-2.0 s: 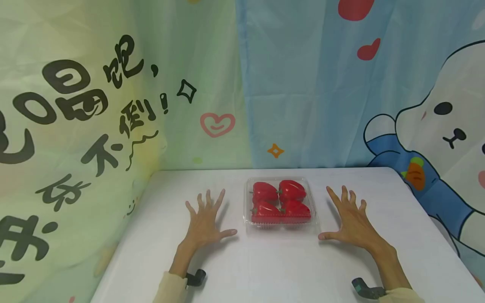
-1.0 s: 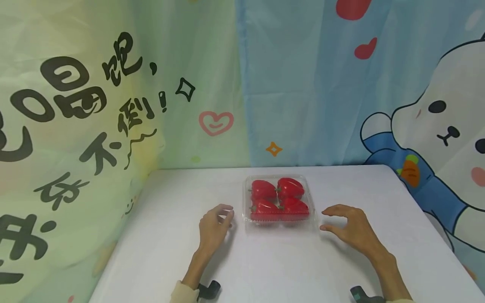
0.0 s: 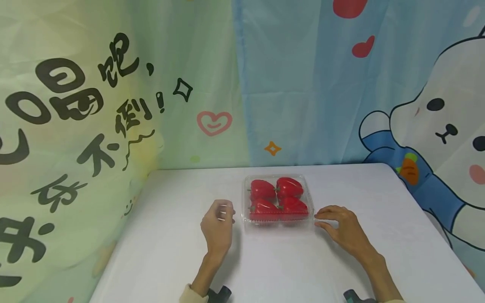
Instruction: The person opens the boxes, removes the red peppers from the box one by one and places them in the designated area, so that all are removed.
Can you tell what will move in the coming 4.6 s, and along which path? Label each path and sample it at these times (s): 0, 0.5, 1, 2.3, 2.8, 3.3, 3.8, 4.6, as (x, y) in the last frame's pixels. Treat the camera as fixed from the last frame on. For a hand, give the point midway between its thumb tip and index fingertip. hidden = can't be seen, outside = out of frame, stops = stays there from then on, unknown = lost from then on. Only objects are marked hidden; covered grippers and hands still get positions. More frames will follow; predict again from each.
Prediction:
left hand: (238, 203) (271, 209) (300, 222) (318, 223) stops

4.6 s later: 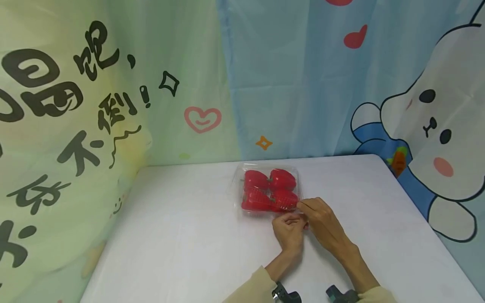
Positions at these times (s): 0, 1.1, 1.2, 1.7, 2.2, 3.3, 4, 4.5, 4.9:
left hand: (309, 214) (299, 212) (292, 215) (248, 216) (241, 205) (242, 205) (235, 213) (234, 216) (232, 218)
right hand: (308, 207) (313, 182) (313, 181) (313, 177) (313, 177) (313, 175) (307, 167) (305, 158) (302, 151)

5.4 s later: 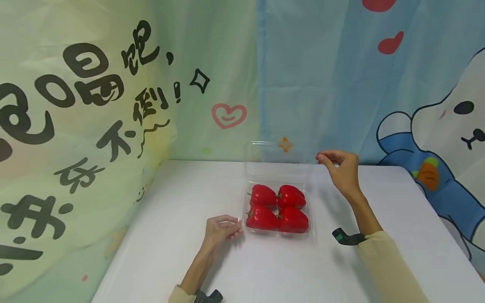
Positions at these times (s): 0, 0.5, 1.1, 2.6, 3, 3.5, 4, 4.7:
clear plastic clamshell box: (278, 195) (278, 197) (280, 203) stops
left hand: (247, 220) (247, 226) (249, 231) (241, 220) (243, 205) (249, 198) (253, 194) (253, 195)
right hand: (322, 155) (315, 160) (314, 169) (320, 182) (314, 192) (311, 205) (307, 217) (304, 223)

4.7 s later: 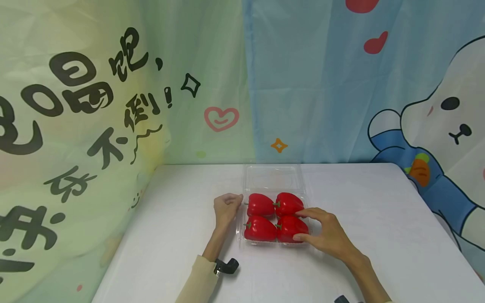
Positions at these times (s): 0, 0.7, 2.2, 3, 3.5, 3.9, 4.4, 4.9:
red bell pepper: (293, 230) (293, 229) (294, 226) (295, 226) (296, 225) (298, 223) (300, 222) (303, 218)
right hand: (298, 223) (297, 226) (299, 222) (300, 220) (301, 220) (302, 218) (306, 217) (308, 214)

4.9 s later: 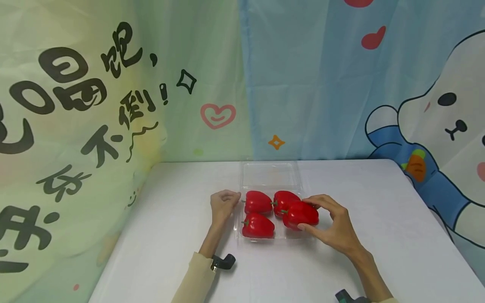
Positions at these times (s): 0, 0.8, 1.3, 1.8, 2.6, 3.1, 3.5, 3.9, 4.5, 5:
red bell pepper: (300, 215) (306, 211) (310, 209) (315, 206) (318, 203) (321, 201) (323, 200) (323, 199) (325, 198) (328, 198)
right hand: (305, 211) (311, 208) (315, 205) (319, 202) (324, 199) (327, 198) (328, 196) (329, 195) (331, 194) (334, 193)

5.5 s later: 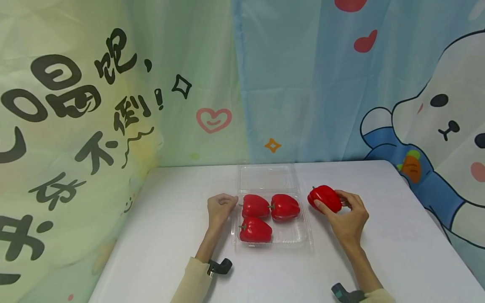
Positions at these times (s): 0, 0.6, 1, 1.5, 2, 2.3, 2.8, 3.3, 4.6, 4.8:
red bell pepper: (325, 199) (326, 197) (324, 194) (324, 193) (325, 190) stops
right hand: (332, 194) (333, 191) (332, 187) (331, 186) (332, 183) stops

